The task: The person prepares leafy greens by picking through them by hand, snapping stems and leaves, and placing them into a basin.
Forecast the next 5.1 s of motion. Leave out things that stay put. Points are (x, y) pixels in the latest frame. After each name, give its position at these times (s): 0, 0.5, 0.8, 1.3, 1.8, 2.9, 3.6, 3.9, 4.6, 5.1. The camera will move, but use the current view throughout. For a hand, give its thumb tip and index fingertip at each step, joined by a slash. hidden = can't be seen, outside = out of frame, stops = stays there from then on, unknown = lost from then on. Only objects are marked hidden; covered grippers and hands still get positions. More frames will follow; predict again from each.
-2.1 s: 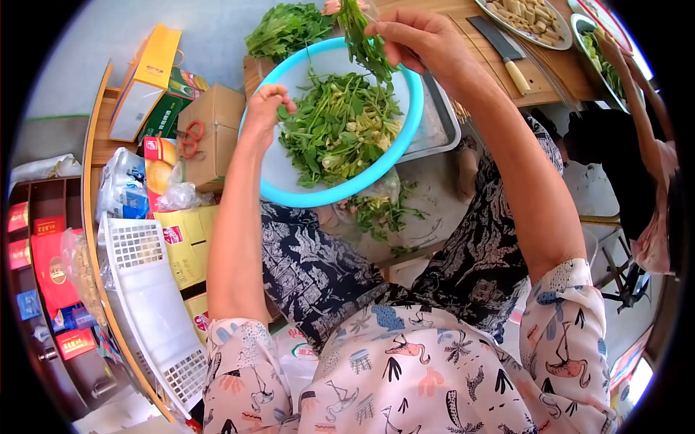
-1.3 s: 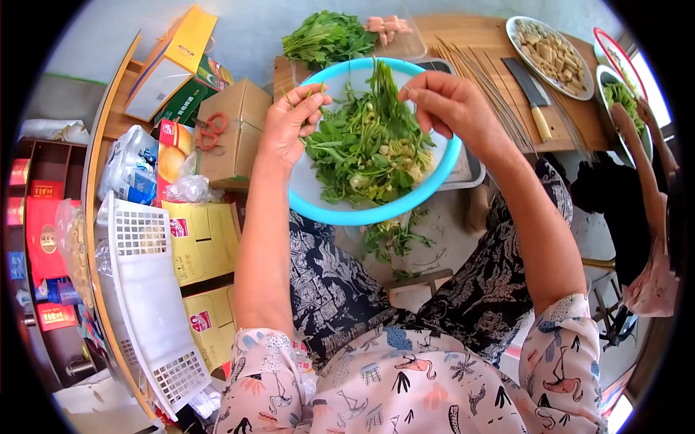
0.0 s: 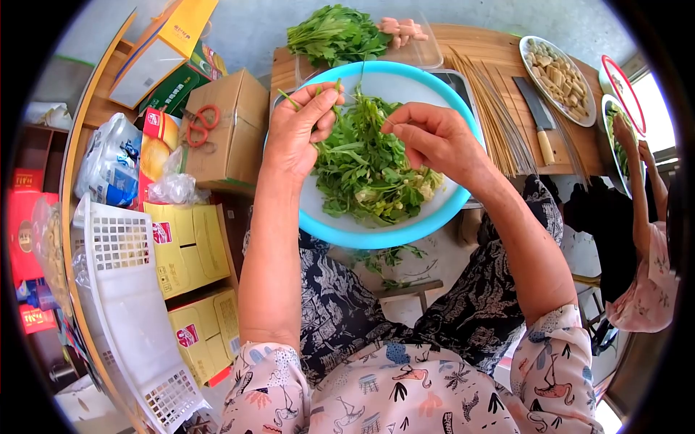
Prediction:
skewer threaded with leafy greens: (369, 119) (368, 120) (370, 114) (362, 124) hidden (361, 123) (361, 125) (359, 124) (362, 119) (355, 123)
small bunch of green sprigs: (329, 106) (330, 115) (324, 118) (319, 122) (317, 124) (317, 125) (316, 129) (325, 130) (308, 126) (317, 129)
left hand: (331, 93)/(336, 88) (348, 102)/(352, 101) (319, 91)/(343, 93) (321, 97)/(330, 98) (327, 97)/(332, 96) (325, 97)/(331, 95) (327, 102)/(332, 98) (338, 108)/(343, 105) (302, 91)/(319, 93) (316, 101)/(322, 96)

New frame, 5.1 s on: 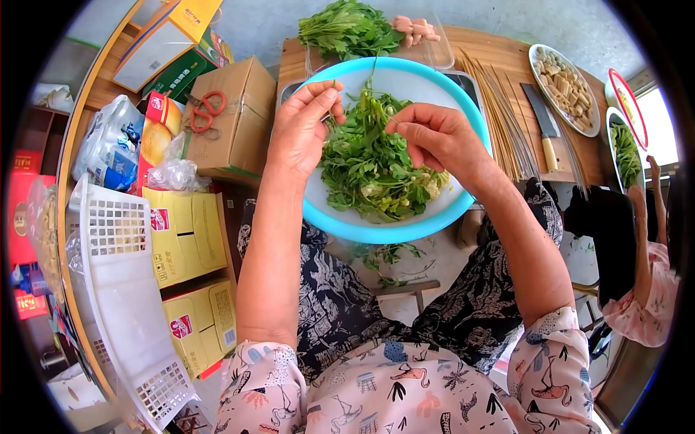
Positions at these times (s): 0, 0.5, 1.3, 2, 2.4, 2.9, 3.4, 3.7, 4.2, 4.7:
skewer threaded with leafy greens: (371, 115) (372, 115) (370, 116) (369, 118) (371, 118) (430, 74) (448, 77) (482, 64) (496, 82) (499, 86)
small bunch of green sprigs: (330, 119) (337, 119) (334, 125) (336, 131) (340, 130) hidden hidden hidden hidden hidden
left hand: (332, 90)/(337, 86) (340, 94)/(348, 85) (335, 92)/(342, 89) (347, 101)/(352, 98) (350, 101)/(355, 97) (382, 106)/(384, 108) (383, 135)/(382, 130) (384, 140)/(377, 133) (384, 132)/(382, 128) (391, 123)/(383, 130)
right hand: (401, 126)/(392, 133) (402, 125)/(393, 132) (398, 130)/(392, 138) (398, 130)/(390, 138) (399, 128)/(391, 137) (463, 77)/(444, 76) (480, 77)/(462, 75) (493, 77)/(478, 79) (513, 70)/(500, 73) (517, 73)/(506, 77)

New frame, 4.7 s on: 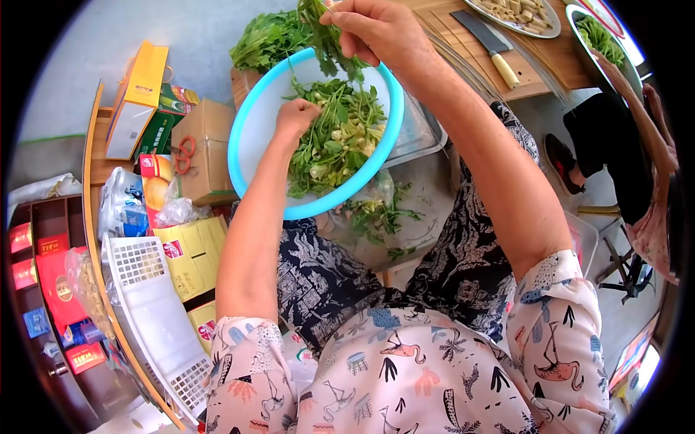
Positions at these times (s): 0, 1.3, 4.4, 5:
skewer threaded with leafy greens: (327, 36) (318, 45) hidden (261, 113)
small bunch of green sprigs: (316, 112) (300, 109) (238, 128) (237, 130)
left hand: (317, 107)/(312, 116) (307, 100)/(305, 99) (237, 108)/(238, 102) (238, 108)/(237, 105)
right hand: (336, 12)/(329, 24) (326, 27)/(321, 39) unknown

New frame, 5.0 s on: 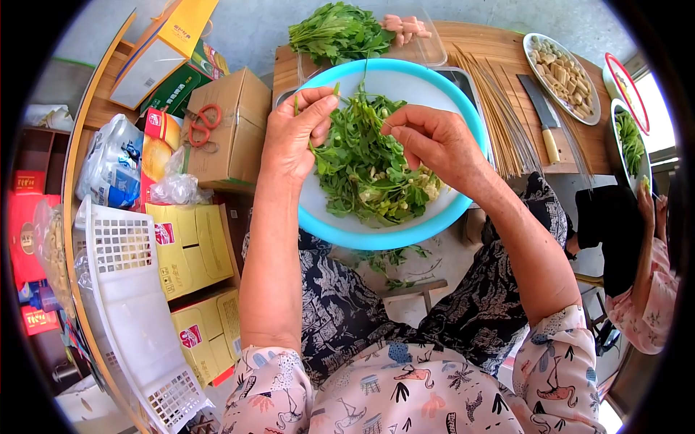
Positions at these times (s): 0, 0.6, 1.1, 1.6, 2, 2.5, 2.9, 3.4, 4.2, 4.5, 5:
skewer threaded with leafy greens: (366, 117) (367, 118) (371, 115) (375, 105) (372, 97) (381, 92) (374, 106) (357, 119) stops
small bunch of green sprigs: (319, 124) (329, 124) (330, 129) (362, 135) (364, 139) (362, 139) (329, 116) (319, 115) (323, 117) stops
left hand: (334, 98)/(330, 93) (349, 109)/(345, 104) (325, 97)/(335, 101) (370, 113)/(364, 101) (368, 110)/(368, 106) (372, 114)/(374, 109) (322, 93)/(328, 93) (317, 92)/(323, 91) (321, 95)/(328, 93) stops
right hand: (398, 132)/(392, 136) (397, 130)/(391, 135) (401, 117)/(394, 124) (383, 113)/(380, 117) (383, 107)/(383, 115) (392, 96)/(396, 107) (399, 109)/(387, 123) (384, 131)/(376, 138) stops

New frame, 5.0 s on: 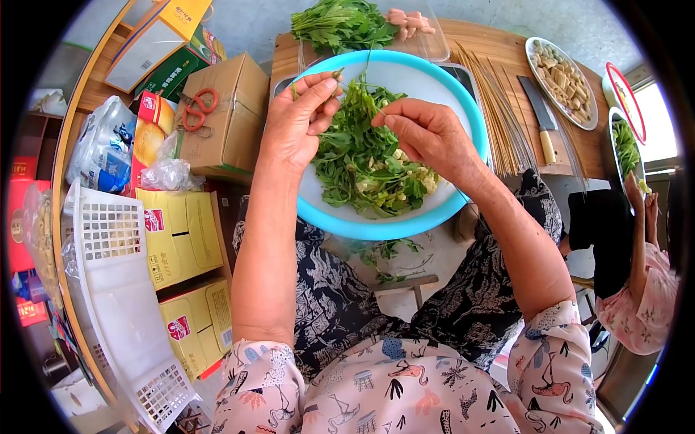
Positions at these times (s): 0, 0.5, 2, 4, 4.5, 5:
skewer threaded with leafy greens: (363, 109) (363, 109) (378, 78) (353, 105) stops
small bunch of green sprigs: (328, 104) (330, 105) (359, 127) (318, 107) stops
left hand: (330, 82)/(333, 79) (332, 84)/(334, 80) (374, 101)/(381, 103) (323, 79)/(330, 74) (325, 81)/(330, 76) (327, 85)/(331, 81)
right hand: (390, 120)/(382, 129) (390, 121)/(382, 130) (392, 92)/(392, 100) (380, 120)/(372, 127) stops

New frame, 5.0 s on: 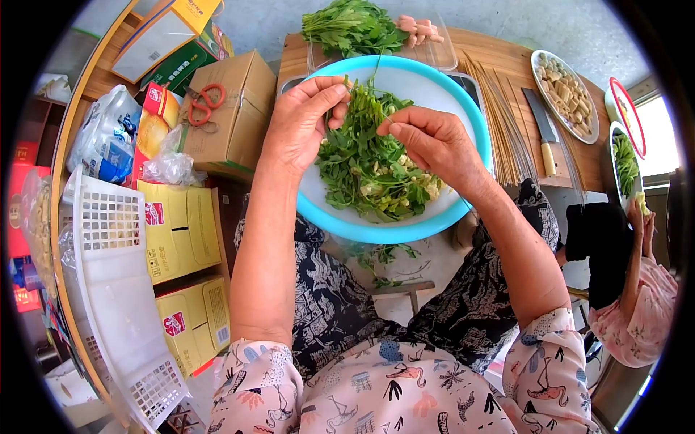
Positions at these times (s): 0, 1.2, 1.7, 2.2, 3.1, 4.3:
skewer threaded with leafy greens: (366, 112) (379, 120) (395, 126) (400, 127) (495, 94) (444, 92)
green leafy sprig: hidden hidden hidden hidden (408, 119) (410, 101)
left hand: (341, 88)/(344, 84) (366, 103)/(368, 110) (394, 107)/(395, 109) (386, 101)/(389, 95) (416, 118)/(406, 112) (412, 93)/(417, 88)
right hand: (393, 128)/(386, 136) (417, 127)/(414, 128) (416, 127)/(415, 135) (423, 127)/(421, 136) (518, 79)/(505, 83) (454, 89)/(451, 95)

